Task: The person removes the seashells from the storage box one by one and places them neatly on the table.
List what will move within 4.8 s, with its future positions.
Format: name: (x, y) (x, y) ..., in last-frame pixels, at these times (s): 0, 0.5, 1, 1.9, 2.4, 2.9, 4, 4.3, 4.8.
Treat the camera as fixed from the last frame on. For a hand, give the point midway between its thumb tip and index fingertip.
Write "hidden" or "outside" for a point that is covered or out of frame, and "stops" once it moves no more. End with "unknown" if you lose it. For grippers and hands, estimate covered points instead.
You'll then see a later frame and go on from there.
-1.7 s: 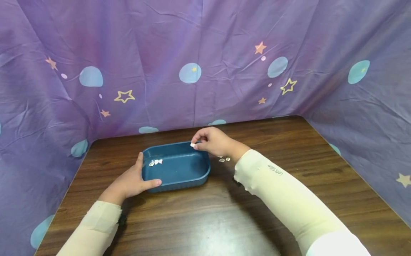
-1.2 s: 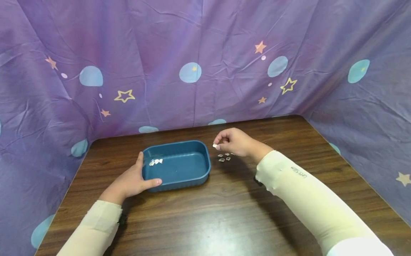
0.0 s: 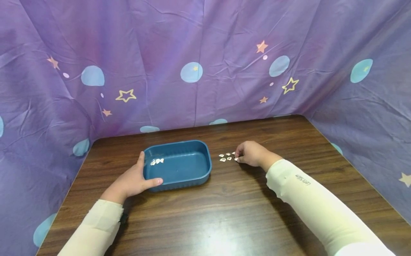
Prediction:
right hand: (242, 159) (243, 159) (241, 157) (200, 148) (180, 153) (172, 156) (172, 162) stops

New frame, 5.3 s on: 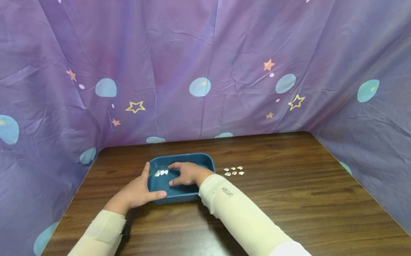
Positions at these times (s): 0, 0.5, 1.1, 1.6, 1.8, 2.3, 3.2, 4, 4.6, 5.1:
small white seashell: (166, 172) (166, 172) (168, 173) (173, 176) (172, 177) (175, 179) (175, 180) (174, 178) (180, 162) (212, 159)
right hand: (175, 173) (174, 175) (176, 177) (180, 177) (180, 178) (182, 179) (183, 180) (182, 178) (188, 162) (219, 160)

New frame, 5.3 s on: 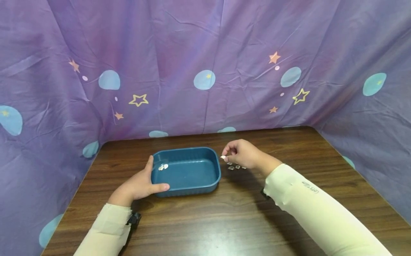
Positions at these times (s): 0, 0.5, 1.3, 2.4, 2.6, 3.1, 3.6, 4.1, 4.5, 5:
small white seashell: (223, 157) (233, 171) stops
right hand: (230, 158) (239, 171) (240, 174) (220, 156) (208, 157) (184, 160) (177, 162) (174, 165) (172, 168) (172, 169)

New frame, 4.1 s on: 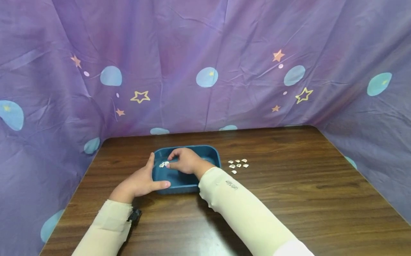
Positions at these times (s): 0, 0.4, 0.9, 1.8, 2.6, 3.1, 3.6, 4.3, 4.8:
small white seashell: (166, 164) (166, 164) (166, 164) (170, 171) (171, 172) (171, 172) (171, 173) (172, 172) (169, 167)
right hand: (175, 163) (173, 165) (174, 166) (177, 171) (178, 172) (179, 172) (179, 172) (179, 172) (176, 167)

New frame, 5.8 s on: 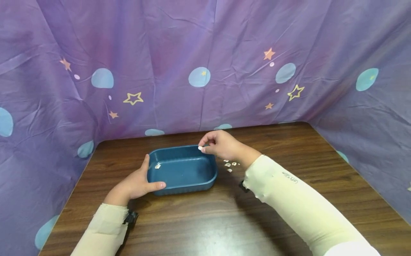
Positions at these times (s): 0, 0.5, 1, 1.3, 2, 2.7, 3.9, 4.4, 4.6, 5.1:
small white seashell: (200, 148) (225, 154) (234, 167) stops
right hand: (206, 149) (231, 154) (240, 166) (241, 169) (241, 169) (220, 154) (170, 159) (168, 161) (167, 162) (165, 166)

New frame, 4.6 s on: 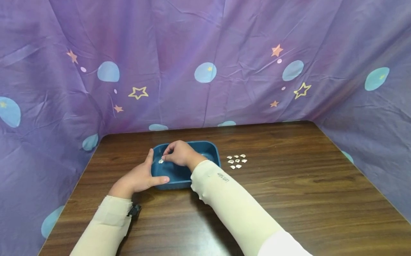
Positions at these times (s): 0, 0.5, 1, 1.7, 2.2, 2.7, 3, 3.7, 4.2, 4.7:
small white seashell: (161, 161) (161, 161) (160, 161) (168, 167) (169, 168) (169, 169) (169, 169) (168, 163) (177, 151) (208, 142)
right hand: (171, 158) (168, 162) (169, 164) (176, 166) (176, 168) (176, 169) (177, 169) (175, 163) (185, 151) (214, 143)

